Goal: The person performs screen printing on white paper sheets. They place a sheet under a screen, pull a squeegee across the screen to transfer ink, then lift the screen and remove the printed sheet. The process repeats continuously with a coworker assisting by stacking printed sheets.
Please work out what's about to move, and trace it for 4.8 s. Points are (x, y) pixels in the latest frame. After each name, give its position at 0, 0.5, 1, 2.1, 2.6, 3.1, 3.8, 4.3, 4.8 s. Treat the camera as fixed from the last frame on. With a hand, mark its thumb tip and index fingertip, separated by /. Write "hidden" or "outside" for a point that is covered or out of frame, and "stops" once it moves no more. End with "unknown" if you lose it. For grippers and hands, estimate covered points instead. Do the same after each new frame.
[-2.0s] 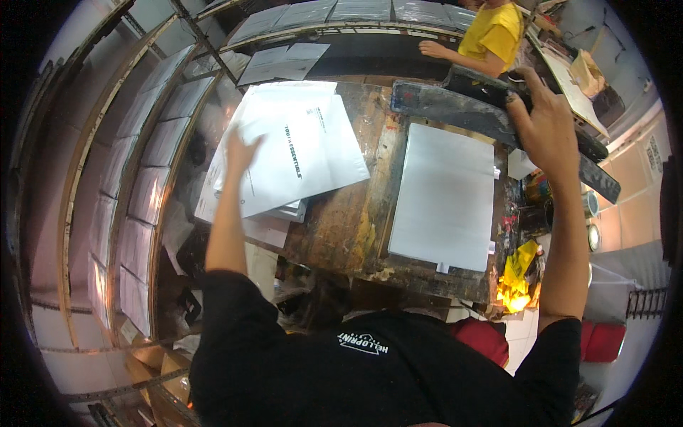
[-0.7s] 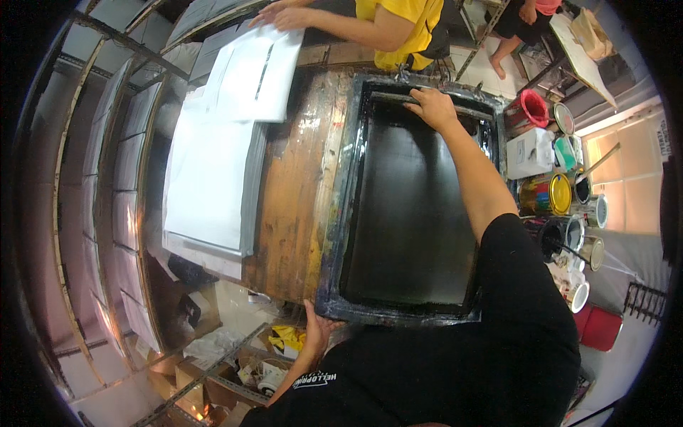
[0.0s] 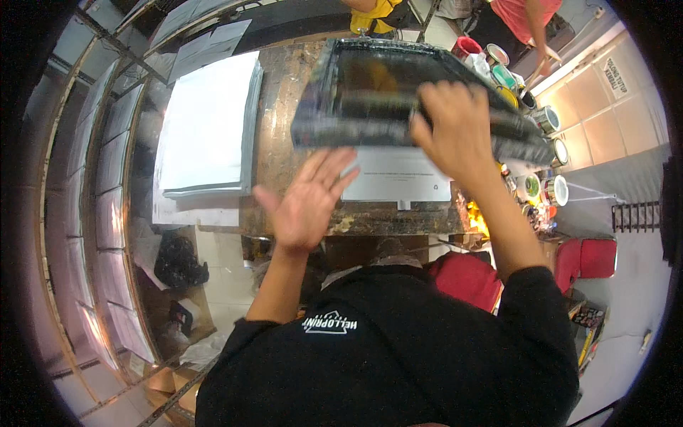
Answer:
ink-stained screen printing frame: (411, 98) (398, 17) outside (394, 130) (389, 136) (394, 131) (408, 47) outside (403, 10)
dark squeegee: (427, 107) outside outside (402, 209) (385, 72) (404, 148) (442, 23) outside outside
white sheet: (395, 171) (391, 132) (366, 114) outside outside outside hidden hidden hidden
white sheet: hidden hidden (442, 49) (442, 49) (442, 49) (442, 49) (442, 49) (410, 71) (233, 127)
left hand: (276, 184)/(336, 149) (389, 224)/(361, 194) (292, 173)/(286, 149) (311, 208)/(336, 217) (305, 225)/(329, 232) (302, 218)/(326, 222) (388, 224)/(362, 190) (351, 158)/(341, 139) (177, 139)/(163, 129)
right hand: (411, 121)/(425, 104) outside outside (385, 219)/(386, 201) (365, 74)/(372, 70) (380, 154)/(388, 141) (425, 24)/(435, 12) outside outside

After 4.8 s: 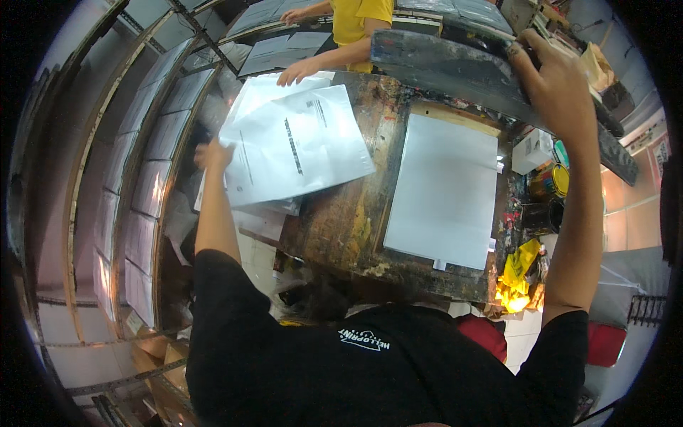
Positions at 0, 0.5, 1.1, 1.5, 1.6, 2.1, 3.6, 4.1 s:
ink-stained screen printing frame: (486, 83) (452, 190) (440, 193) (444, 192) (442, 188) (484, 163) (491, 131) (446, 189)
dark squeegee: (528, 62) (449, 264) (450, 141) (451, 146) (452, 177) (515, 167) (527, 121) (438, 271)
white sheet: (296, 146) (296, 115) (296, 115) (296, 115) hidden hidden hidden hidden
left hand: (238, 143)/(226, 129) (349, 245)/(376, 254) (344, 257)/(364, 269) (344, 262)/(361, 268) (347, 260)/(365, 266) (378, 236)/(397, 187) (340, 178)/(340, 138) (353, 247)/(378, 260)
right hand: (509, 50)/(519, 38) (426, 264)/(436, 254) (431, 144)/(437, 135) (432, 148)/(441, 141) (431, 180)/(441, 170) (483, 165)/(503, 157) (495, 111)/(521, 77) (421, 278)/(425, 259)

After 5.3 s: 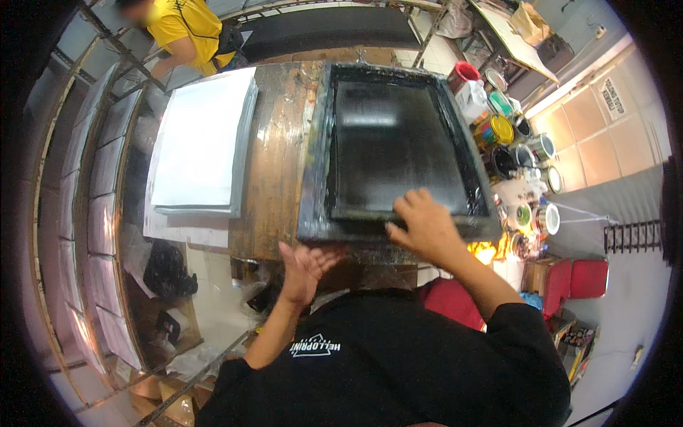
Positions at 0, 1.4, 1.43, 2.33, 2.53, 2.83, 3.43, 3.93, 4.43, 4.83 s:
ink-stained screen printing frame: (393, 152) (396, 26) (396, 30) (384, 161) (381, 163) (382, 164) (390, 152) (403, 89) (403, 4) (391, 14)
dark squeegee: (408, 226) (454, 5) (458, 10) (391, 231) (386, 163) (384, 88) (403, 218) (440, 63) (529, 4) (533, 17)
white sheet: hidden (270, 176) (262, 174) (185, 129) (185, 129) (185, 129) (185, 129) hidden hidden hidden
white sheet: hidden (385, 164) (385, 164) (385, 164) (385, 164) (385, 164) (385, 164) (385, 164) (388, 154) (319, 174)
left hand: (274, 243)/(324, 235) (193, 198)/(186, 178) (182, 194)/(176, 175) (303, 235)/(328, 242) (300, 242)/(319, 252) (298, 254)/(319, 259) (296, 243)/(324, 240) (373, 246)/(352, 209) (385, 223)/(369, 189) (232, 211)/(227, 186)
right hand: (388, 222)/(399, 204) outside (431, 1)/outside (377, 243)/(376, 223) (372, 172)/(372, 153) (364, 89)/(371, 85) (380, 220)/(392, 205) (418, 62)/(431, 43) outside outside

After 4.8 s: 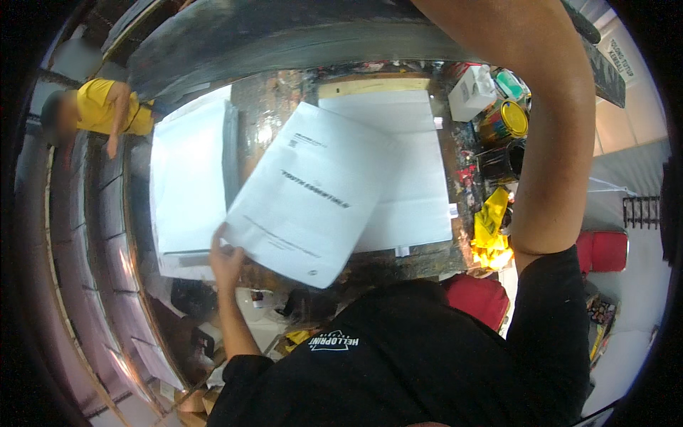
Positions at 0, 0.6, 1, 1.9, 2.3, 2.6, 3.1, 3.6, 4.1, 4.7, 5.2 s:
ink-stained screen printing frame: (347, 32) (344, 102) (407, 78) (326, 136) (333, 143) (318, 142) (326, 132) (330, 130) (315, 142) (332, 143) (395, 174)
dark squeegee: (584, 25) (563, 100) (422, 18) hidden hidden hidden hidden hidden hidden hidden (410, 253)
white sheet: (318, 194) (218, 208) (218, 208) (218, 208) (218, 208) (218, 208) hidden hidden hidden hidden hidden
white sheet: (408, 176) (408, 176) (383, 172) (384, 187) (387, 183) (386, 181) (389, 178) (393, 165) (387, 181) (388, 186) hidden
left hand: (236, 249)/(226, 224) (319, 209)/(306, 183) (336, 148)/(312, 139) (403, 276)/(392, 231) (390, 241)/(391, 231) (386, 241)/(390, 231) (384, 239)/(390, 230) (384, 203)/(395, 191) (403, 262)/(393, 222) (401, 262)/(392, 225) (296, 271)/(334, 264)
right hand: outside (368, 50)/(422, 46) (363, 5)/(424, 22) (376, 26)/(422, 13) (383, 53)/(429, 44) (379, 53)/(431, 48) (368, 51)/(424, 42) (379, 60)/(424, 46) (372, 48)/(427, 36) (375, 53)/(416, 30) (390, 258)/(397, 244)

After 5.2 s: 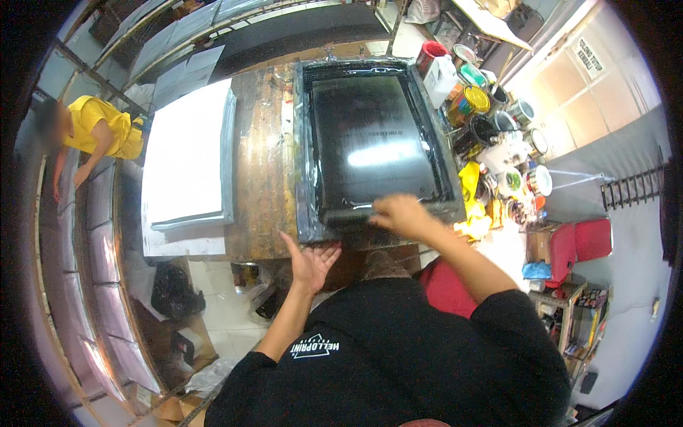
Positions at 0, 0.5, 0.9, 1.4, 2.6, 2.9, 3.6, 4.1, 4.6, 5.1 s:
ink-stained screen printing frame: (371, 144) (364, 155) (364, 155) (366, 131) outside (340, 40) (349, 47) (360, 67) (363, 147) (365, 154)
dark squeegee: (390, 216) (358, 123) (355, 90) (392, 163) outside (475, 13) (399, 11) (401, 34) (385, 223) (356, 87)
white sheet: hidden hidden hidden (362, 148) (362, 148) (362, 148) (295, 166) (161, 185) stops
left hand: (281, 234)/(318, 238) (291, 241)/(316, 254) (288, 253)/(312, 258) (237, 230)/(301, 205) (264, 207)/(257, 195) (369, 240)/(345, 208) (232, 211)/(221, 187) (283, 169)/(276, 139) (291, 234)/(327, 234) (291, 246)/(321, 253)
right hand: (370, 220)/(377, 210) (343, 133)/(346, 120) (334, 97)/(341, 89) (374, 172)/(386, 152) outside outside (369, 9)/(381, 1) (369, 35)/(379, 2) (371, 241)/(370, 223) (336, 94)/(343, 89)

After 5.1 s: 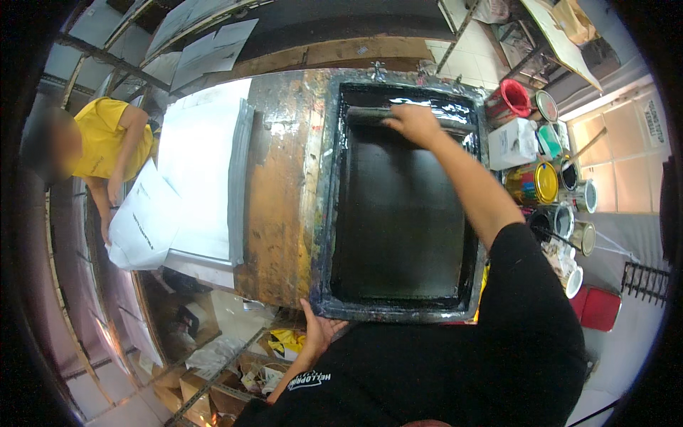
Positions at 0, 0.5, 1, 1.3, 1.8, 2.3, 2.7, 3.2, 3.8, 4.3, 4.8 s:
ink-stained screen printing frame: (403, 201) (405, 212) (402, 304) (390, 284) (436, 142) (493, 263) (412, 210) (401, 201) (411, 218) (395, 291) (415, 149)
dark squeegee: (411, 117) (416, 243) (473, 300) (556, 280) hidden (559, 242) (400, 299) (407, 129) (417, 270) (471, 289) hidden
white sheet: (405, 353) (405, 353) (405, 353) (395, 249) (351, 235) (232, 217) (201, 226) (201, 226) (201, 226) (201, 226) hidden
white sheet: hidden hidden hidden hidden (427, 252) (427, 252) (427, 252) (427, 252) (427, 252) (427, 252) (415, 221)
left hand: (301, 297)/(332, 297) (291, 307)/(335, 298) (378, 301)/(356, 258) (386, 302)/(358, 264) (251, 264)/(241, 234) (209, 209)/(200, 186) (300, 286)/(333, 282) (299, 296)/(324, 297) (286, 309)/(325, 297) (377, 298)/(356, 263) (387, 281)/(376, 255)
right hand: (384, 123)/(393, 115) (389, 244)/(402, 230) (419, 301)/(459, 262) (487, 286)/(548, 255) (510, 85)/(542, 104) (427, 233)/(500, 168) (383, 302)/(389, 287) (383, 138)/(391, 127) (387, 268)/(401, 253) (430, 289)/(464, 240) (544, 61)/(568, 66)

